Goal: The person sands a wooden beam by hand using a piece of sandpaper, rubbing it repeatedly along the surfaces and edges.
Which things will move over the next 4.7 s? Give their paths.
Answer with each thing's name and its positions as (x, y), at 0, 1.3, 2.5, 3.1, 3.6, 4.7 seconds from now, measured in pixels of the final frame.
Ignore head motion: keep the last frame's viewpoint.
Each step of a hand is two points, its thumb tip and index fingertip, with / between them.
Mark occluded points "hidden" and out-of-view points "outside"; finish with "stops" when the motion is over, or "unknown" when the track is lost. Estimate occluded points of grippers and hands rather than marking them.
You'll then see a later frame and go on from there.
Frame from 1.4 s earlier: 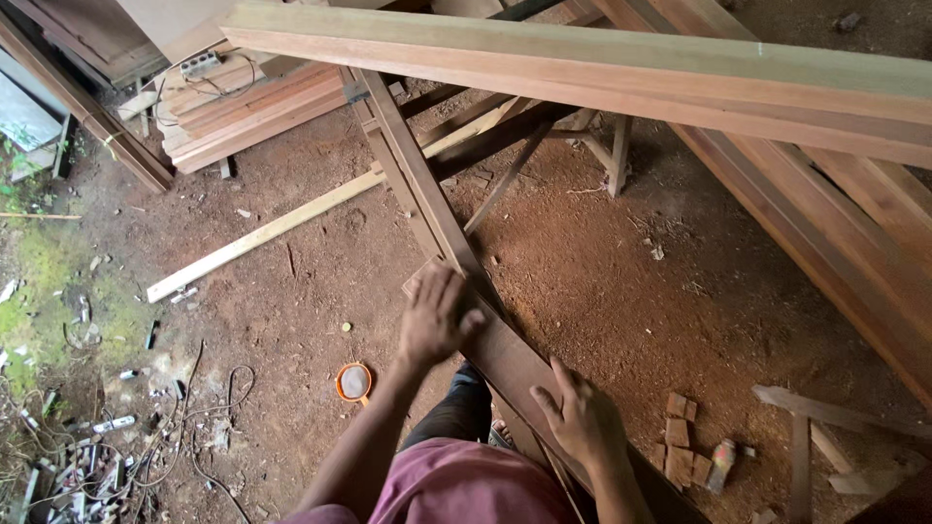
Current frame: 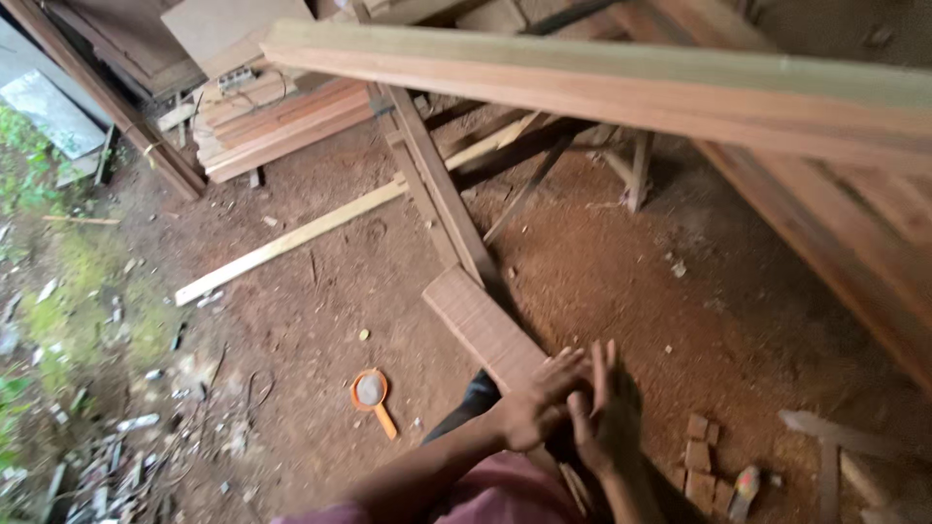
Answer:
dark brown wooden plank: (517, 364) outside outside outside outside outside
piece of sandpaper: (568, 386) outside (626, 497) (557, 434) (562, 448) (617, 508)
left hand: (570, 422)/(581, 364) (528, 358)/(539, 341) (536, 389)/(552, 376) (533, 410)/(549, 380) (527, 407)/(552, 377) (539, 398)/(546, 380)
right hand: (568, 389)/(598, 342) (664, 467)/(735, 491) (623, 462)/(674, 474) (556, 428)/(597, 420) (562, 433)/(602, 428) (579, 458)/(634, 453)

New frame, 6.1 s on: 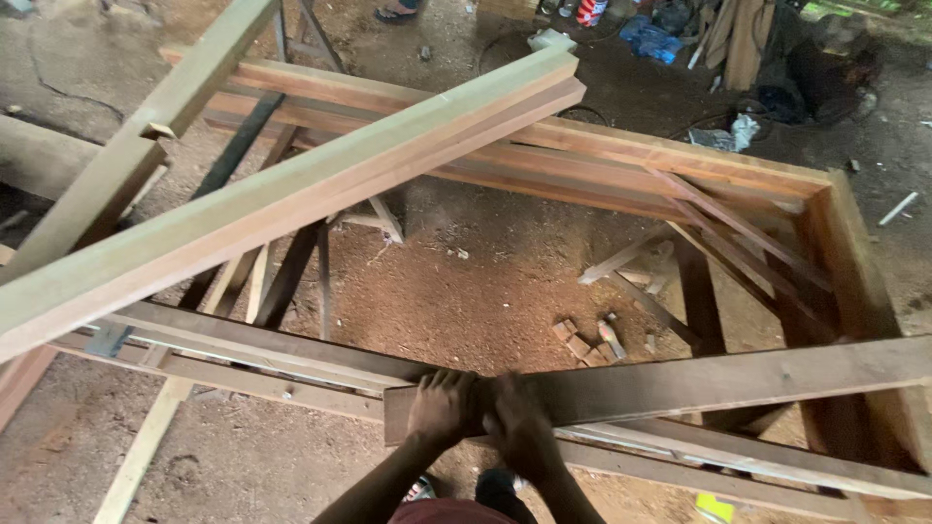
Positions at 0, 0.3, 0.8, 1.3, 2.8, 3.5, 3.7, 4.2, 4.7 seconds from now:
dark brown wooden plank: (670, 386) (660, 387) (669, 385) (678, 389) (665, 396) (644, 396) (673, 392) stops
piece of sandpaper: (510, 399) (598, 392) (611, 389) (614, 391) (607, 394) (691, 379) (668, 380) (648, 392) (638, 391)
left hand: (480, 396)/(471, 378) (475, 389)/(471, 378) (476, 386)/(471, 378) (483, 397)/(471, 381) (552, 426)/(542, 375) (562, 380)/(555, 358) (555, 375)/(548, 361) (564, 386)/(554, 366) (594, 385)/(592, 366)
right hand: (515, 403)/(521, 373) (564, 379)/(580, 362) (567, 380)/(601, 356) (575, 372)/(604, 352) (578, 398)/(591, 372) (632, 376)/(649, 352) (646, 374)/(671, 355) (633, 393)/(655, 365) (636, 398)/(650, 369)

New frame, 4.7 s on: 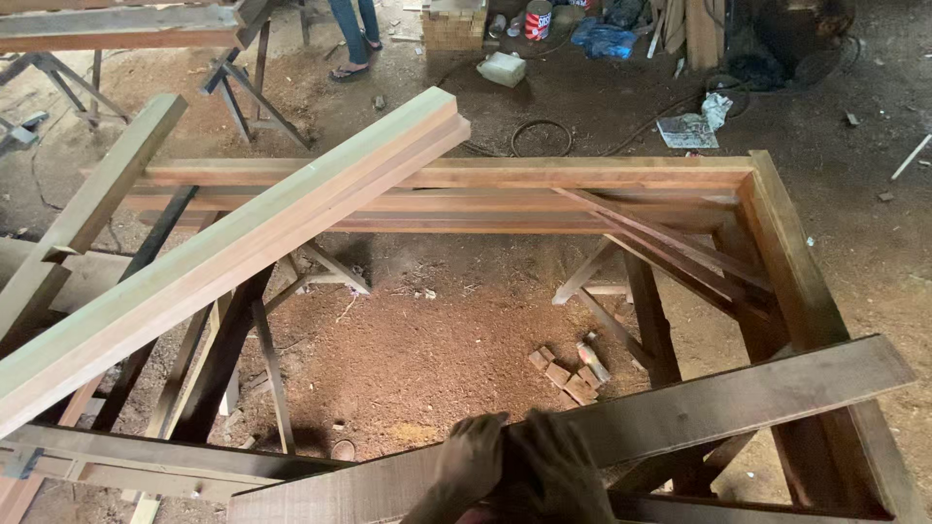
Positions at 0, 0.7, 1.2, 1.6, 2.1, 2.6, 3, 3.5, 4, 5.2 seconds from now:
dark brown wooden plank: (604, 434) (590, 439) (582, 444) (593, 443) (594, 445) (603, 453) (610, 453) (604, 454) (590, 455) (596, 448)
piece of sandpaper: (545, 441) (647, 413) (612, 427) (635, 424) (610, 432) (624, 451) (622, 457) (684, 424) (718, 422) (819, 399)
left hand: (505, 437)/(506, 413) (515, 435)/(515, 413) (535, 437)/(530, 416) (534, 441)/(529, 421) (580, 480)/(560, 413) (549, 473)/(563, 419) (563, 487)/(562, 418) (570, 497)/(549, 418) (565, 509)/(551, 420) (644, 489)/(617, 425)
right hand: (545, 449)/(557, 413) (599, 417)/(626, 392) (597, 432)/(613, 393) (595, 430)/(619, 393) (599, 444)/(610, 399) (592, 463)/(610, 412) (614, 463)/(637, 415) (633, 440)/(665, 399) (645, 423)/(689, 390) (746, 420)/(779, 382)

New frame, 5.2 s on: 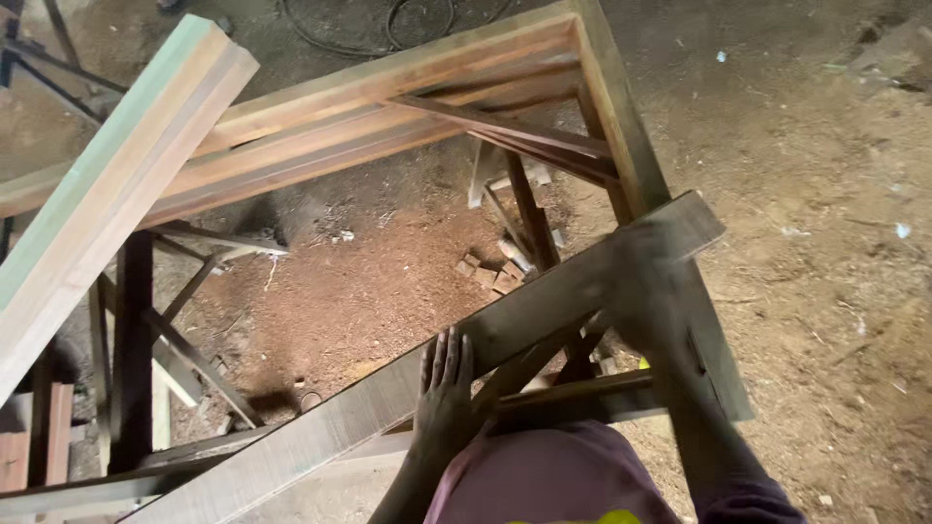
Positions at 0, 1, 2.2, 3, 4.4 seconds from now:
dark brown wooden plank: (444, 367) (463, 362) (448, 362) (431, 357) (420, 358)
piece of sandpaper: (636, 262) (619, 267) (660, 248) (618, 255) (500, 316)
left hand: (496, 390)/(462, 340) (527, 354)/(496, 304) (533, 349)/(499, 299) (479, 368)/(431, 315) (442, 382)/(394, 325)
right hand: (578, 300)/(596, 256) (600, 288)/(615, 240) (604, 304)/(615, 258) (554, 310)/(576, 264) (463, 356)/(476, 303)

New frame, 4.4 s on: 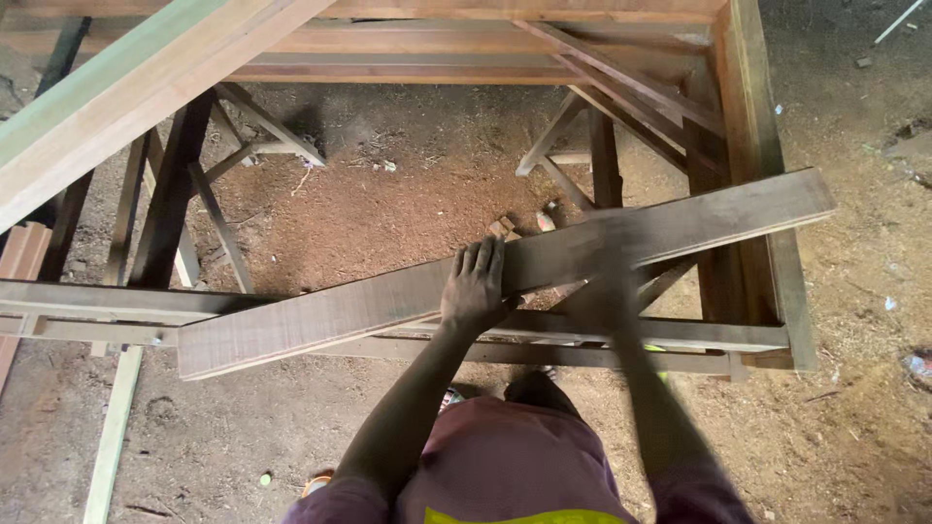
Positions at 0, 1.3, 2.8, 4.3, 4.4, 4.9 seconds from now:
dark brown wooden plank: (510, 269) (528, 262) (521, 269) (466, 273) (468, 270) (475, 269)
piece of sandpaper: (612, 243) (570, 250) (491, 280) (324, 313) (405, 286) (451, 284)
left hand: (524, 298)/(494, 231) (494, 296)/(464, 233) (497, 306)/(495, 280) (369, 309)/(374, 288) (393, 304)/(401, 282) (440, 306)/(439, 285)
right hand: (559, 275)/(592, 226) (516, 289)/(556, 240) (565, 222)/(583, 205) (470, 259)/(475, 221) (466, 254)/(476, 233) (473, 234)/(497, 247)

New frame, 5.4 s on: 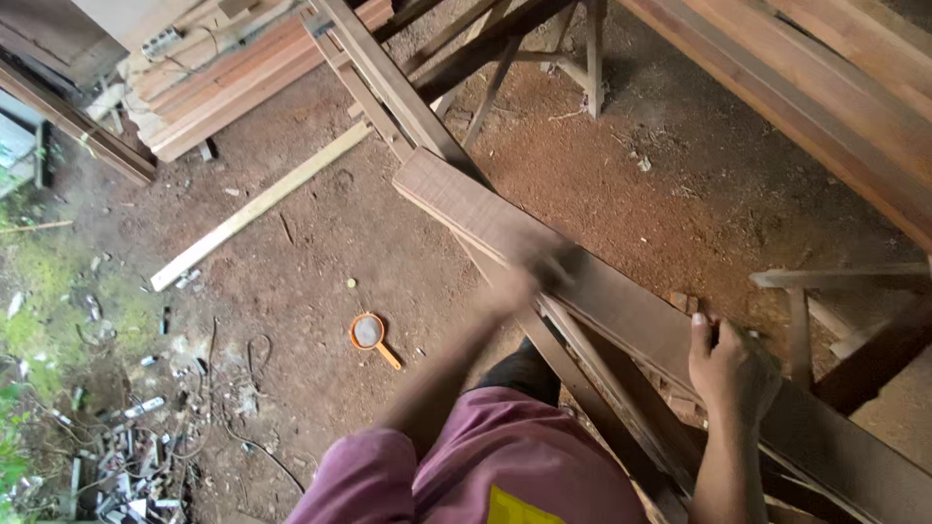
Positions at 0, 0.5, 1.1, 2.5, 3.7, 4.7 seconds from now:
dark brown wooden plank: (655, 332) (648, 330) (625, 312) (612, 310) stops
piece of sandpaper: (546, 259) (457, 209) (523, 246) (466, 199) (452, 195) (530, 257)
left hand: (552, 283)/(565, 262) (509, 255)/(522, 245) (504, 252)/(513, 247) (460, 199)/(472, 172) (457, 200)/(456, 178) (523, 301)/(545, 286)
right hand: (698, 316)/(711, 335) (703, 324)/(715, 341) (580, 262)/(598, 250) (549, 242)/(568, 233) (547, 244)/(566, 232) (578, 241)/(591, 220)

